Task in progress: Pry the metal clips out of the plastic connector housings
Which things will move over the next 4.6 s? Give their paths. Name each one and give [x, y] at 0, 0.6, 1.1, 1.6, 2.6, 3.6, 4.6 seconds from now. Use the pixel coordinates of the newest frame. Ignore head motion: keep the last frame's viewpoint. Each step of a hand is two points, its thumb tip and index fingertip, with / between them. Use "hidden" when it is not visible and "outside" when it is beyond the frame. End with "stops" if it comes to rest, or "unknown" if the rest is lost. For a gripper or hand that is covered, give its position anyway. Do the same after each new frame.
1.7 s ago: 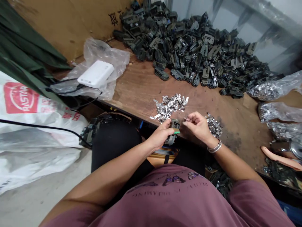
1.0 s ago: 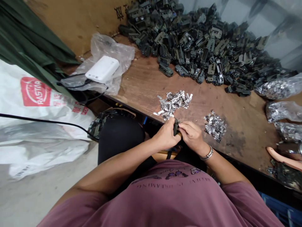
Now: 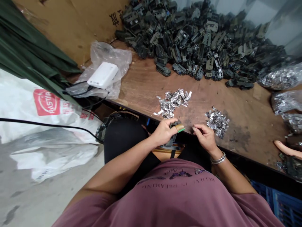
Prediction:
black cable: [57, 125] [57, 125] [57, 125] [11, 139] [18, 107] [58, 92] [58, 92]
left hand: [184, 126]/[181, 128] [182, 134]/[179, 130] [130, 147]/[124, 142] [102, 127]/[90, 127] [80, 105]/[83, 110] [160, 103]/[154, 98] [159, 102]/[157, 102]
right hand: [194, 129]/[192, 127] [195, 129]/[193, 127] [195, 129]/[193, 127] [194, 129]/[193, 127] [195, 129]/[192, 128] [189, 125]/[188, 123] [190, 126]/[188, 126]

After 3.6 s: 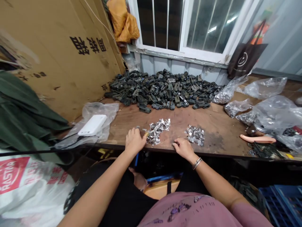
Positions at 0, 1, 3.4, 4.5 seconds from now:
heap of dark plastic housings: [163, 90] [163, 90] [163, 90] [163, 107]
left hand: [146, 134]/[140, 131] [145, 133]/[144, 134] [136, 111]/[133, 111] [135, 114]/[134, 115]
right hand: [174, 143]/[174, 143] [175, 144]/[174, 146] [174, 111]/[171, 106] [162, 75]/[164, 77]

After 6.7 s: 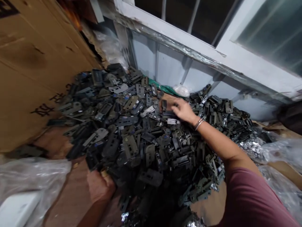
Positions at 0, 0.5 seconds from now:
right hand: [173, 108]/[174, 101] [202, 90]/[209, 87]

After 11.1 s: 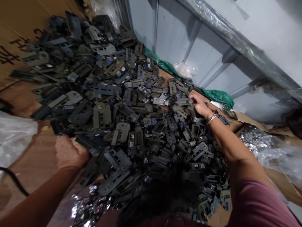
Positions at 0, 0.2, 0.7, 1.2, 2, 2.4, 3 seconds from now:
heap of dark plastic housings: [134, 120] [133, 121] [140, 124] [145, 125] [139, 118] [133, 110] [125, 112]
left hand: [79, 142]/[73, 136] [79, 143]/[75, 135] [80, 145]/[75, 136] [79, 144]/[75, 135] [80, 144]/[78, 136] [78, 147]/[63, 134] [53, 147]/[39, 133]
right hand: [191, 105]/[188, 99] [180, 116]/[174, 104] unknown

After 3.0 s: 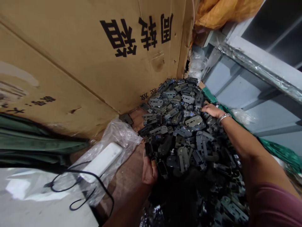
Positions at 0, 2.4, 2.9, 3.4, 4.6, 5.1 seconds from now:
heap of dark plastic housings: [191, 142] [201, 157] [202, 219] [200, 216] outside outside
left hand: [154, 159]/[149, 147] [157, 155]/[154, 149] [157, 151]/[151, 145] unknown
right hand: [201, 111]/[202, 113] [205, 168]/[206, 157] outside outside outside outside

